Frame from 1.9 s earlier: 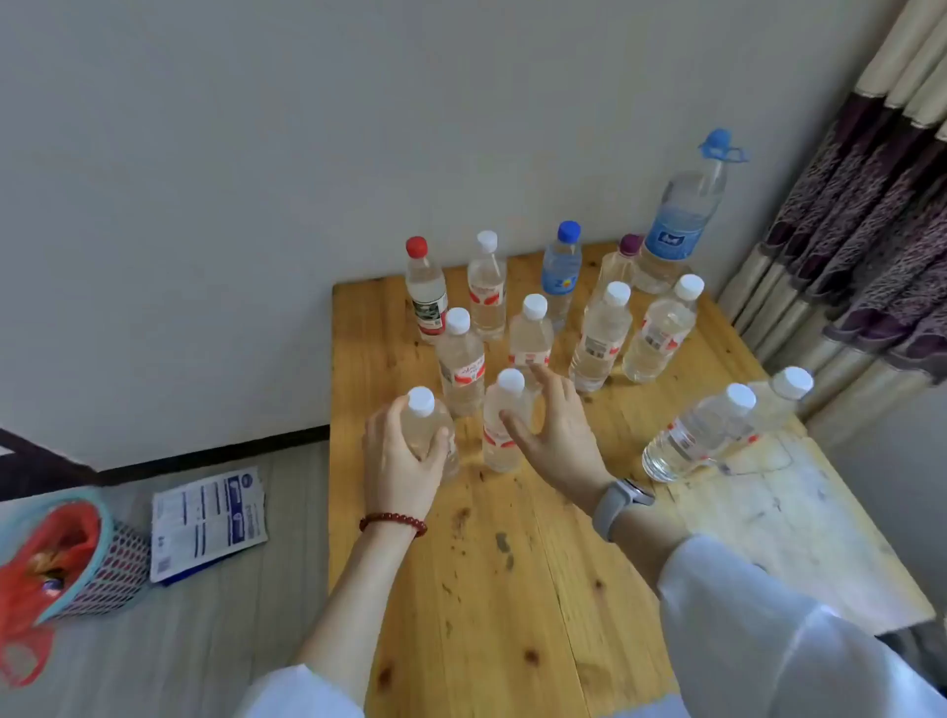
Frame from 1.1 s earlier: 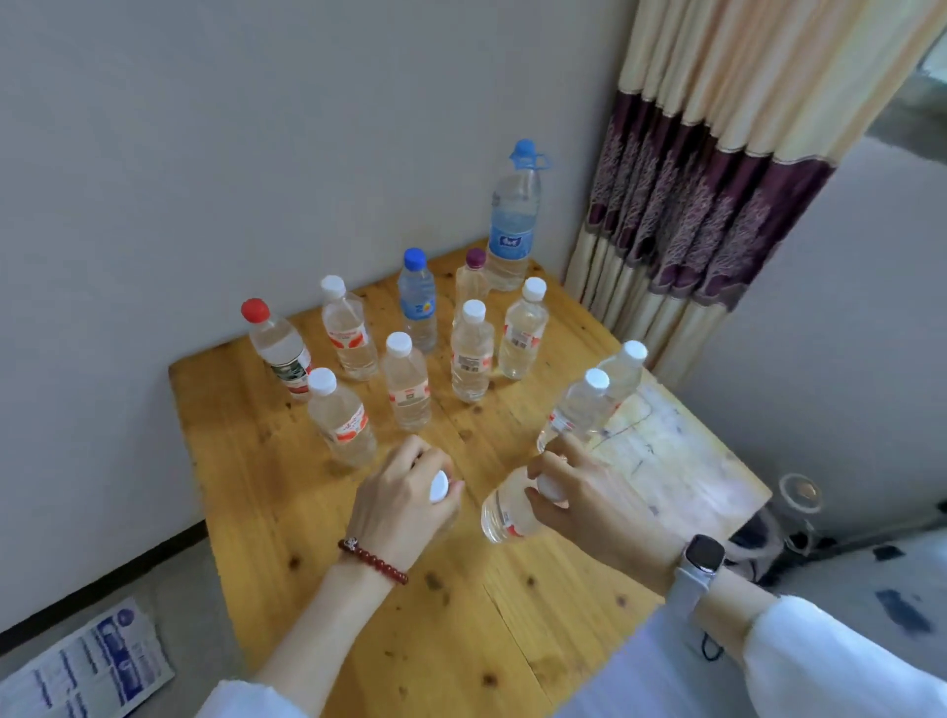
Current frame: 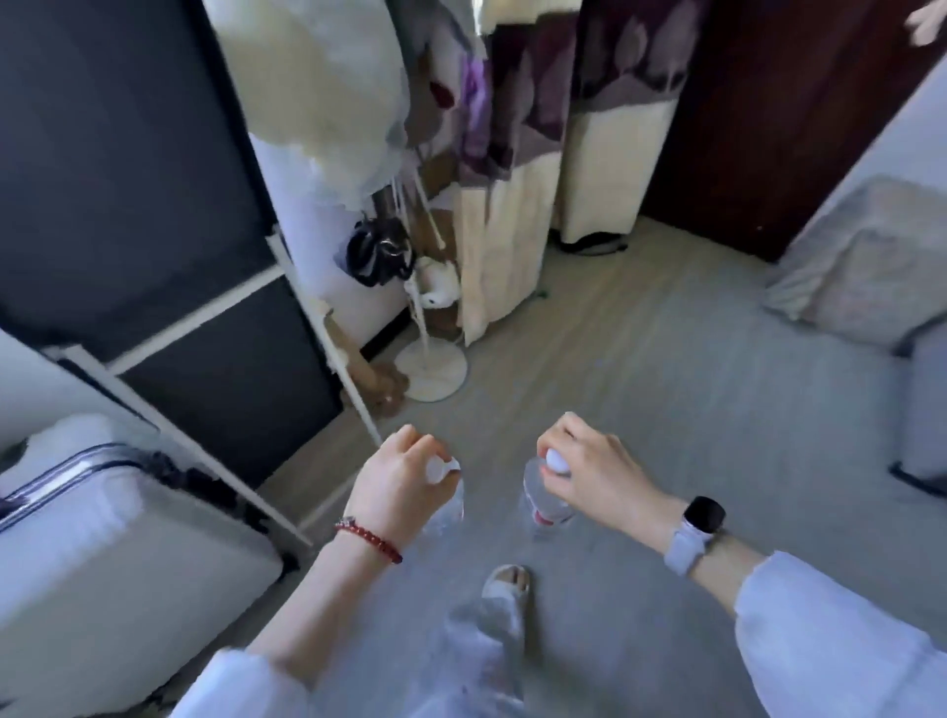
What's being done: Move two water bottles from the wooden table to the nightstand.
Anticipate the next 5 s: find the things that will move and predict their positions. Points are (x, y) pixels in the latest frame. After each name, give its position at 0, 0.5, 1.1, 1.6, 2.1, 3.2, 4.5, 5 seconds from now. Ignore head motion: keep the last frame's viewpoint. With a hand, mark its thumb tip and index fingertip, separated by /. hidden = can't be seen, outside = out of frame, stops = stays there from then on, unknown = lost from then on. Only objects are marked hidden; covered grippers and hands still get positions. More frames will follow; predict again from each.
white-capped clear water bottle: (442, 496) (700, 281) (869, 159) (927, 118) outside (942, 141) hidden hidden
white-capped clear water bottle: (547, 491) (784, 314) (937, 180) outside outside outside hidden hidden
left hand: (445, 486)/(434, 474) (692, 290)/(701, 271) (872, 153)/(873, 146) (936, 114)/(932, 112) outside (942, 143)/(940, 134) (880, 153)/(859, 151) (847, 333)/(810, 360)
right hand: (538, 470)/(542, 460) (814, 287)/(801, 279) outside outside outside outside (914, 128)/(897, 130) (794, 282)/(770, 289)

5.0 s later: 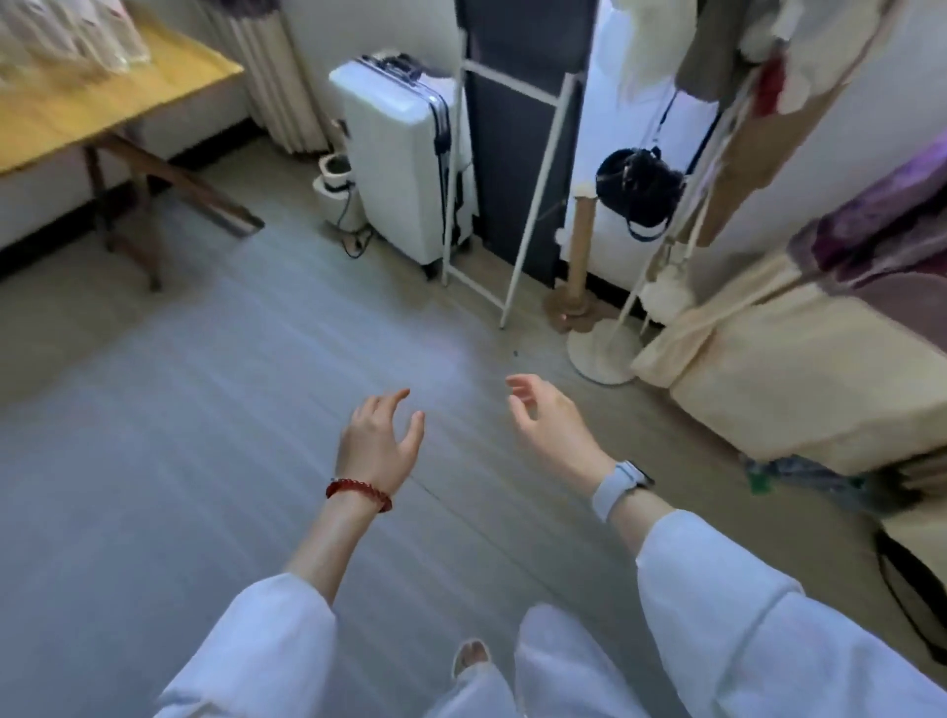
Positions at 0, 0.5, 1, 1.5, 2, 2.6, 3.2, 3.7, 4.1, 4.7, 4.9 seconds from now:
white-capped clear water bottle: (98, 33) (98, 33) (98, 33) (98, 33) (86, 27) (63, 2) (165, 31) (291, 153) (431, 253) (854, 696) outside
white-capped clear water bottle: (127, 30) (127, 30) (127, 30) (127, 30) (119, 28) (130, 16) (193, 48) (296, 192) (417, 335) outside outside
left hand: (425, 416)/(410, 396) (246, 180)/(237, 178) (80, 95)/(75, 94) outside outside outside outside/(171, 1) (299, 137)/(310, 127) (436, 247)/(455, 246) outside outside
right hand: (519, 402)/(515, 385) (309, 168)/(309, 168) (138, 74)/(139, 77) outside outside outside outside/(199, 8) (296, 146)/(320, 163) (435, 308)/(451, 335) outside outside

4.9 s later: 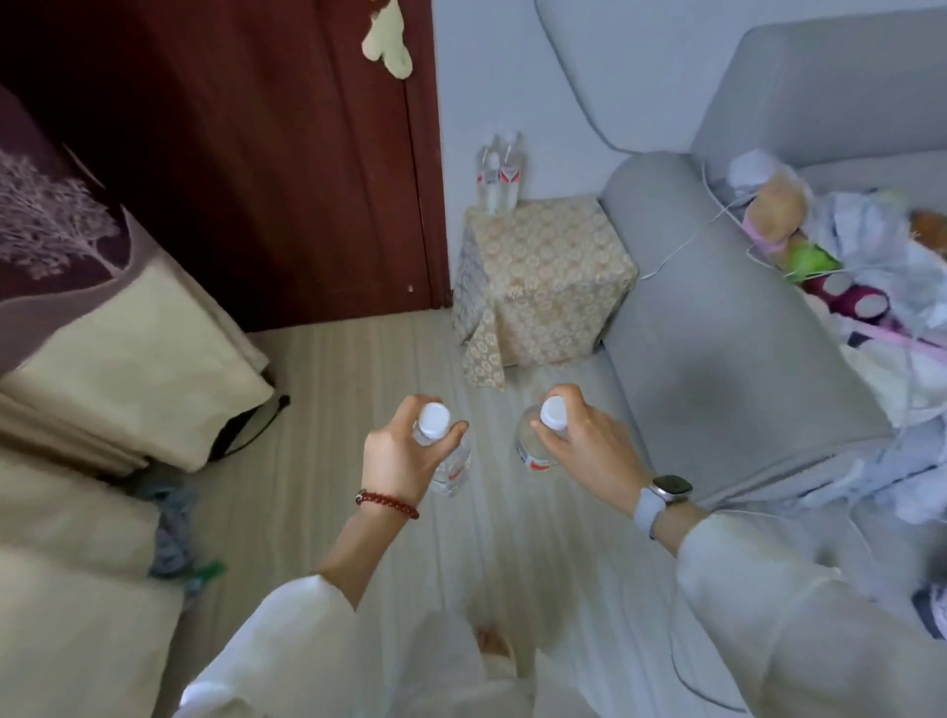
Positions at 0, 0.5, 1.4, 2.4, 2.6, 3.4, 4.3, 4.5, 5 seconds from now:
white-capped clear water bottle: (444, 452) (485, 244) (539, 181) (530, 176) stops
white-capped clear water bottle: (540, 437) (543, 243) (563, 175) (550, 169) stops
left hand: (468, 417)/(440, 403) (501, 199)/(485, 192) (548, 165)/(539, 152) (531, 155)/(532, 137) (532, 155)/(532, 136) (456, 165)/(440, 163) outside unknown
right hand: (534, 412)/(552, 392) (541, 199)/(555, 195) (562, 146)/(571, 143) (555, 143)/(557, 136) (554, 144)/(557, 137) (492, 139)/(482, 143) outside unknown

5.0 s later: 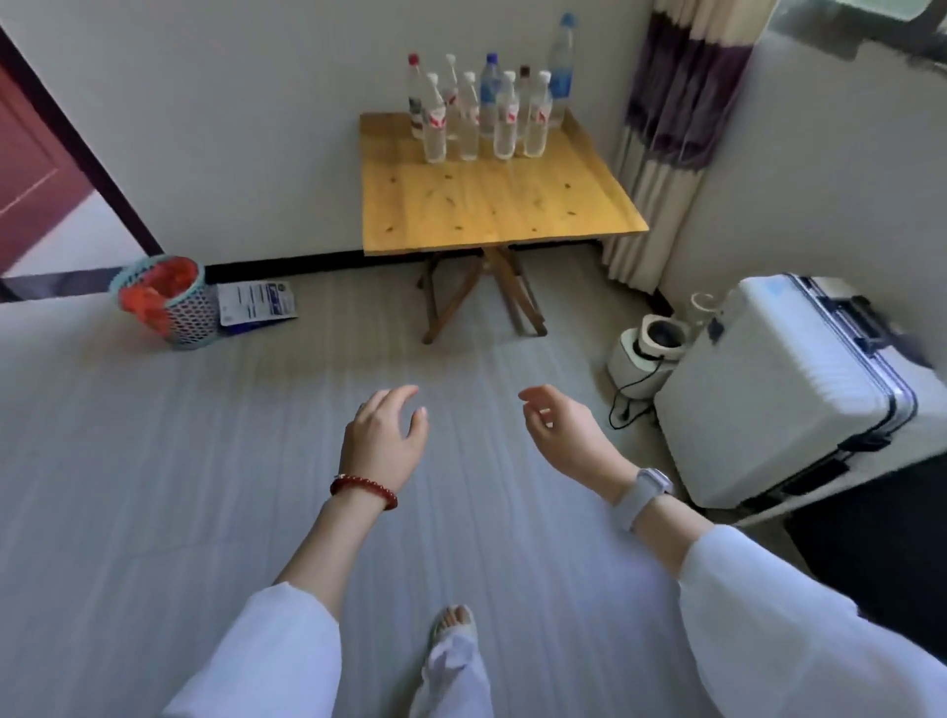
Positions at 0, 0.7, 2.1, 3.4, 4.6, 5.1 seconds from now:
white-capped clear water bottle: (434, 120) (434, 120) (452, 104) outside hidden hidden
white-capped clear water bottle: (468, 117) (468, 117) (489, 121) outside hidden hidden
left hand: (417, 404)/(413, 385) (457, 126)/(454, 124) (463, 75)/(459, 78) outside unknown
right hand: (529, 400)/(519, 389) (505, 125)/(501, 129) (482, 79)/(493, 85) outside unknown

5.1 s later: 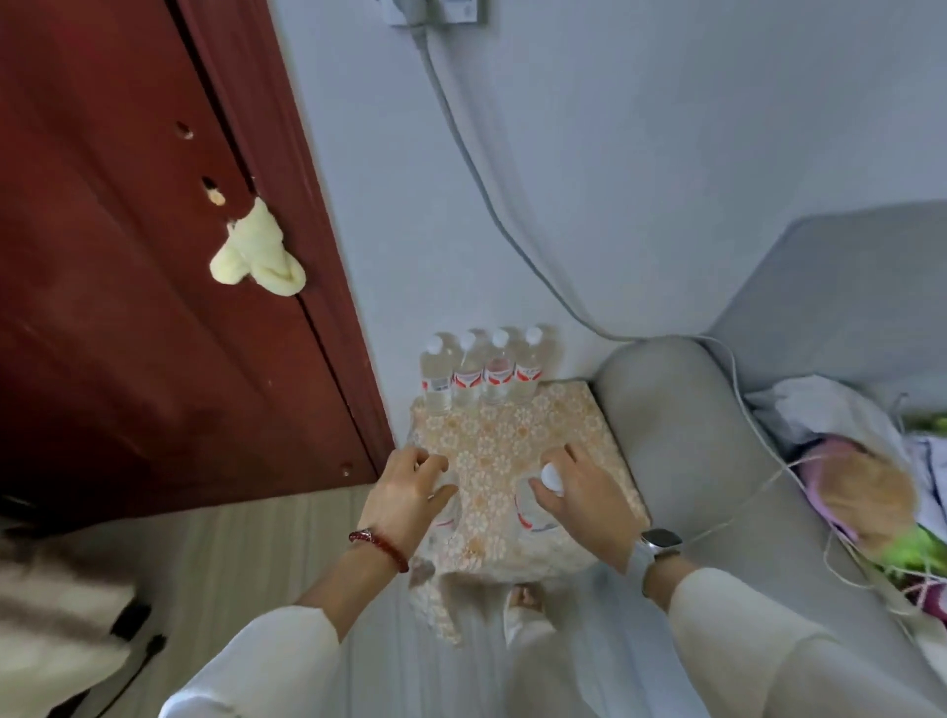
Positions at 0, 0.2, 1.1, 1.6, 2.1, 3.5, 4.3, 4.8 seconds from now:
white-capped clear water bottle: (442, 500) (488, 423) (572, 351) (565, 345) (566, 341) hidden hidden hidden
white-capped clear water bottle: (539, 497) (557, 423) (602, 354) (590, 340) (587, 335) hidden hidden hidden
left hand: (448, 491)/(437, 476) (497, 434)/(493, 415) (578, 358)/(572, 341) (562, 355)/(565, 332) (564, 346)/(563, 323) unknown
right hand: (534, 480)/(547, 471) (563, 411)/(567, 403) (601, 350)/(601, 336) (592, 337)/(594, 327) (588, 331)/(590, 320) unknown

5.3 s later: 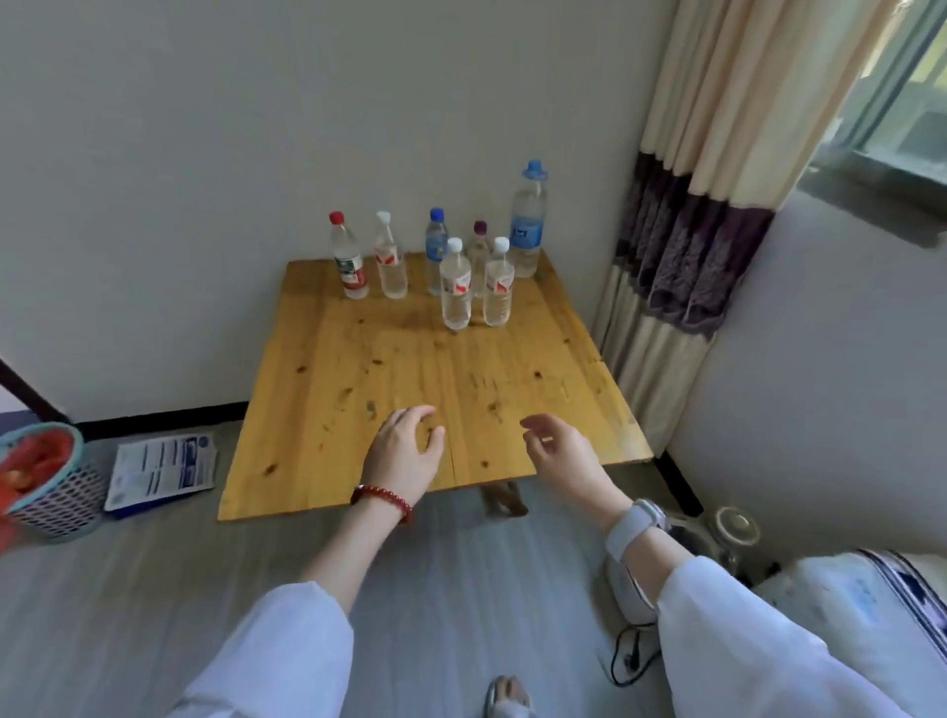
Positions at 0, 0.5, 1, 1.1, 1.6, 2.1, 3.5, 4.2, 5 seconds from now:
white-capped clear water bottle: (456, 284) (456, 284) (457, 280) (458, 281) (524, 319) outside hidden hidden hidden
white-capped clear water bottle: (497, 283) (497, 283) (492, 283) (495, 284) (563, 358) outside hidden hidden hidden
left hand: (436, 430)/(433, 413) (449, 256)/(442, 239) (463, 252)/(460, 242) (467, 254)/(464, 246) (530, 302)/(536, 288) outside unknown
right hand: (529, 435)/(519, 426) (500, 260)/(498, 249) (492, 252)/(495, 249) (500, 256)/(504, 252) (573, 319)/(581, 316) outside unknown

